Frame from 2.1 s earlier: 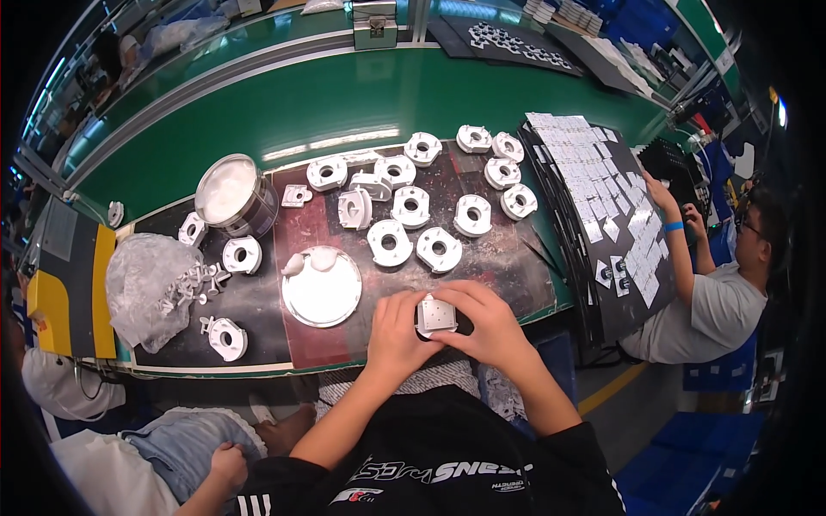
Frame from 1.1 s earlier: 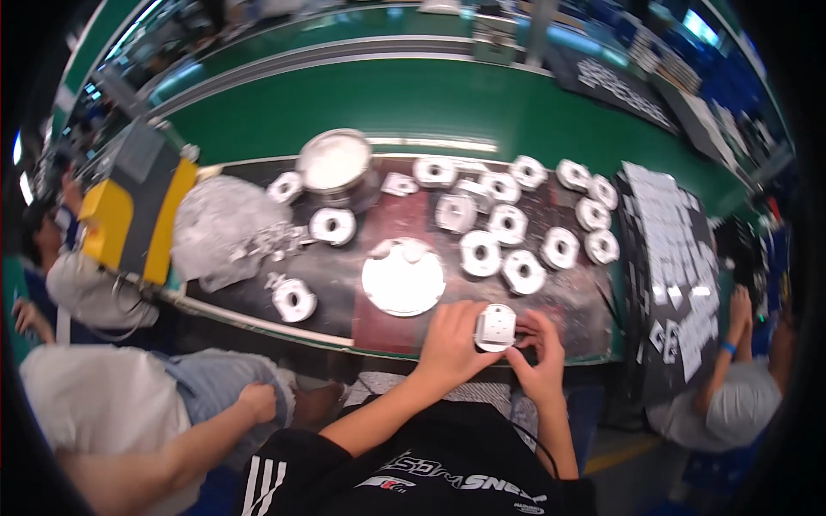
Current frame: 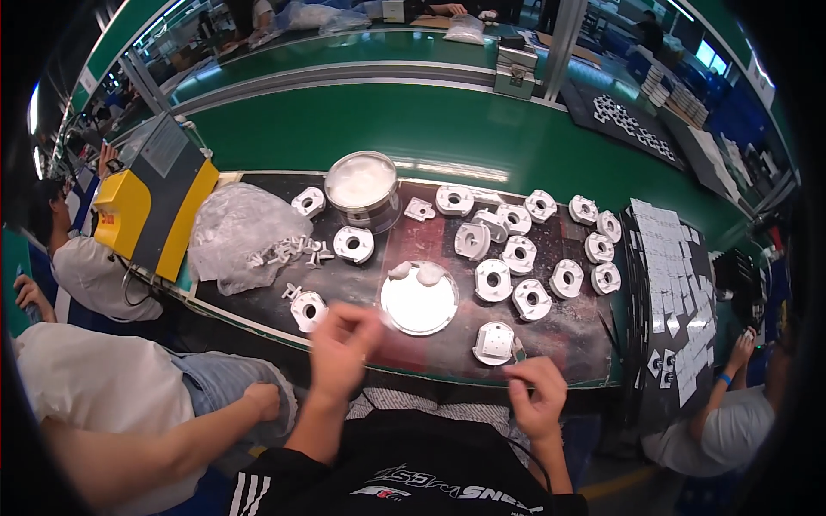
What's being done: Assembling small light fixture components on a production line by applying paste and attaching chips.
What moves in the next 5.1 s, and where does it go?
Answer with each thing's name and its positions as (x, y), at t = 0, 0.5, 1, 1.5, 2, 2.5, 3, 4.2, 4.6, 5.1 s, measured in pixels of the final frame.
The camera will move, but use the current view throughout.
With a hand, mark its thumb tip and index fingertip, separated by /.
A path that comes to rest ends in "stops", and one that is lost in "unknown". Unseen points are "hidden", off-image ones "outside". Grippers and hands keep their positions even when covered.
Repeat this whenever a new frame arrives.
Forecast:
small white round-headed plastic pin: (385, 319) (462, 366) (442, 286) (439, 273) (468, 301) (499, 345) (465, 330) (519, 329) (509, 321) (510, 322)
left hand: (375, 322)/(371, 317) (461, 370)/(459, 349) (422, 350)/(414, 339) (419, 350)/(415, 344) (436, 350)/(435, 335) (491, 364)/(491, 355) (450, 350)/(465, 343) (496, 375)/(481, 330) (502, 366)/(484, 320) (503, 365)/(485, 319)
right hand: (507, 382)/(507, 366) (475, 369)/(473, 358) (457, 296)/(454, 287) (447, 278)/(448, 272) (471, 310)/(465, 302) (499, 352)/(495, 340) (470, 339)/(462, 331) (523, 327)/(519, 324) (512, 317)/(510, 315) (512, 316)/(510, 314)

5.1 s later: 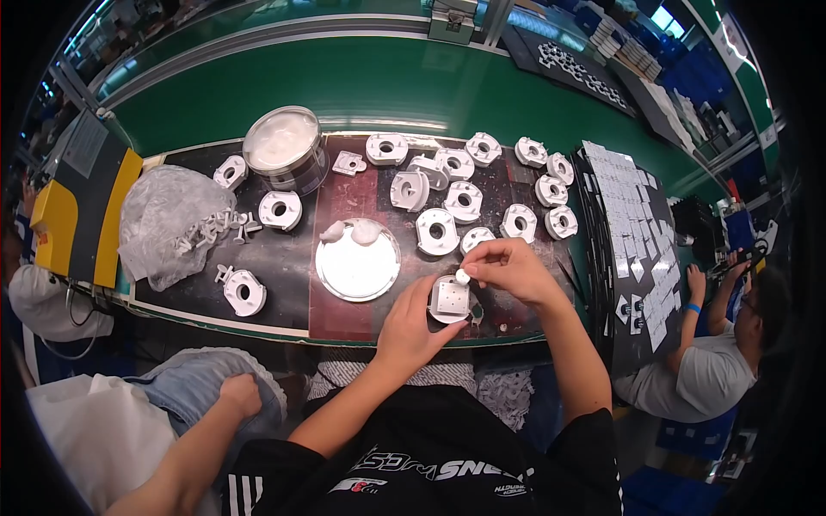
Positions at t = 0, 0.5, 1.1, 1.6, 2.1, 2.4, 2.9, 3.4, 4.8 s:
square white chip board with lens: (453, 298) (451, 304) (449, 306) (454, 302) (454, 300) (374, 296) (367, 317) (391, 324) (469, 369)
small white round-headed plastic pin: (462, 276) (505, 269) (518, 294) (518, 294) (517, 295) (518, 296) (526, 293) (534, 284) (521, 267)
left hand: (461, 323)/(434, 275) (459, 328)/(435, 282) (460, 332)/(436, 283) (462, 328)/(442, 278) (451, 315)/(451, 279) (339, 316)/(399, 280) (329, 338)/(388, 298) (393, 356)/(401, 298) (464, 395)/(460, 343)
right hand: (464, 269)/(461, 268) (508, 264)/(503, 259) (524, 292)/(522, 286) (524, 292)/(521, 287) (521, 293)/(521, 287) (525, 293)/(524, 288) (534, 291)/(532, 285) (540, 283)/(540, 278) (473, 395)/(480, 344)

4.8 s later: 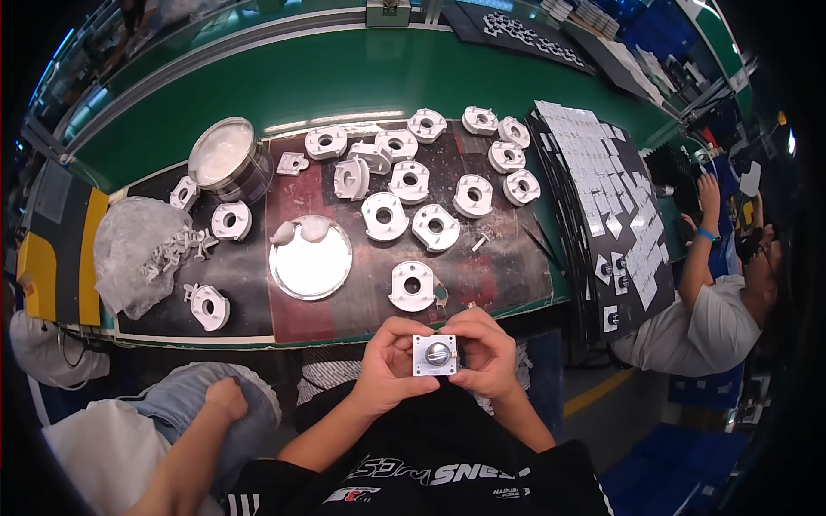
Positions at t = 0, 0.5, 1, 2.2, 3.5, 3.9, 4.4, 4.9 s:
square white chip board with lens: (435, 355) (449, 351) (447, 346) (419, 283) (416, 287) (426, 282) (426, 297) (420, 298)
left hand: (434, 383)/(422, 328) (430, 353)/(433, 332) (432, 366)/(423, 334) (420, 313)/(396, 257) (419, 314)/(397, 261) (424, 313)/(395, 263) (428, 315)/(395, 291) (425, 315)/(393, 294)
right hand: (443, 381)/(443, 327) (442, 377)/(445, 326) (465, 360)/(453, 319) (427, 304)/(426, 267) (426, 307)/(428, 270) (432, 302)/(436, 268) (425, 315)/(439, 286) (425, 317)/(433, 286)

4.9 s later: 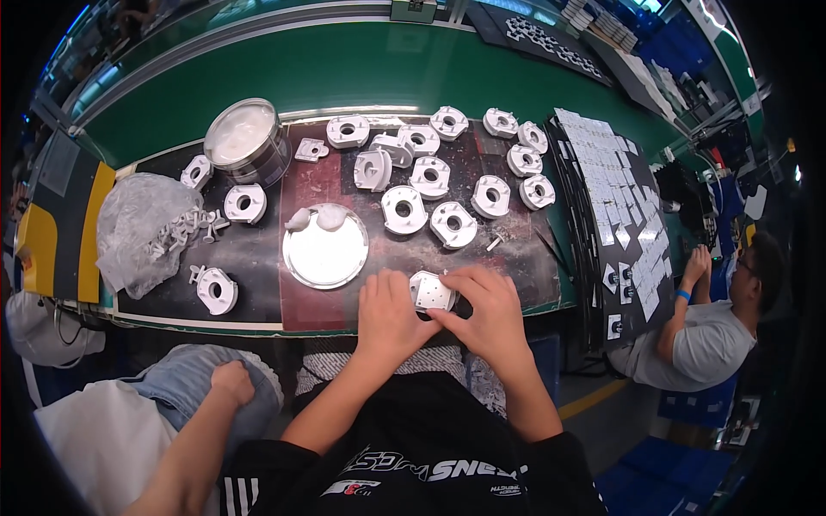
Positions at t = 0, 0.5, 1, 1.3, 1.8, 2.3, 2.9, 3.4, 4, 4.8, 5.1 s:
square white chip board with lens: (435, 293) (434, 290) (429, 290) (432, 289) (437, 285) (474, 305) (461, 340) (468, 286) (435, 276) stops
left hand: (436, 311)/(408, 287) (435, 309)/(408, 287) (435, 310)/(404, 288) (437, 311)/(405, 286) (430, 312)/(414, 264) (436, 307)/(435, 248) (437, 356)/(444, 350) (429, 323)/(410, 281) (430, 304)/(410, 248) (433, 302)/(416, 256) (432, 305)/(417, 258)
right hand: (438, 312)/(449, 282) (437, 309)/(446, 273) (446, 309)/(460, 267) (438, 312)/(453, 275) (438, 305)/(449, 272) (473, 321)/(494, 280) (474, 369)/(475, 295) (461, 313)/(475, 263) (439, 293)/(433, 270) stops

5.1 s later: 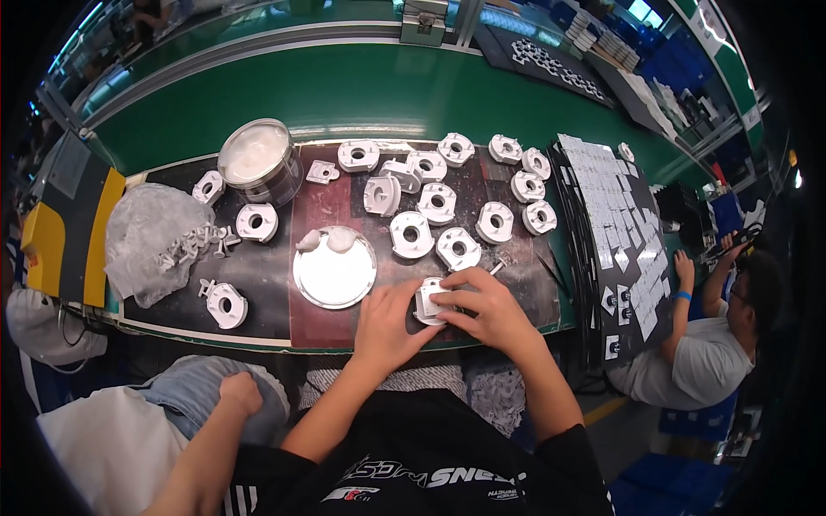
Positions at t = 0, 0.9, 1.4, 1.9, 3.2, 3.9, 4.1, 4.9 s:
small white round-headed plastic pin: (499, 266) (499, 266) (499, 266) (499, 266) (458, 345) (453, 340) (459, 298) (442, 275)
left hand: (434, 327)/(420, 282) (433, 325)/(419, 283) (433, 326)/(416, 280) (426, 325)/(409, 279) (442, 345)/(451, 345) (435, 342)/(437, 336) (437, 330)/(417, 298) (443, 323)/(418, 274)
right hand: (443, 317)/(437, 299) (443, 317)/(439, 295) (476, 306)/(480, 278) (495, 282)/(508, 290) (445, 353)/(450, 341) (459, 332)/(454, 323) (462, 293)/(458, 286) (447, 270)/(445, 265)

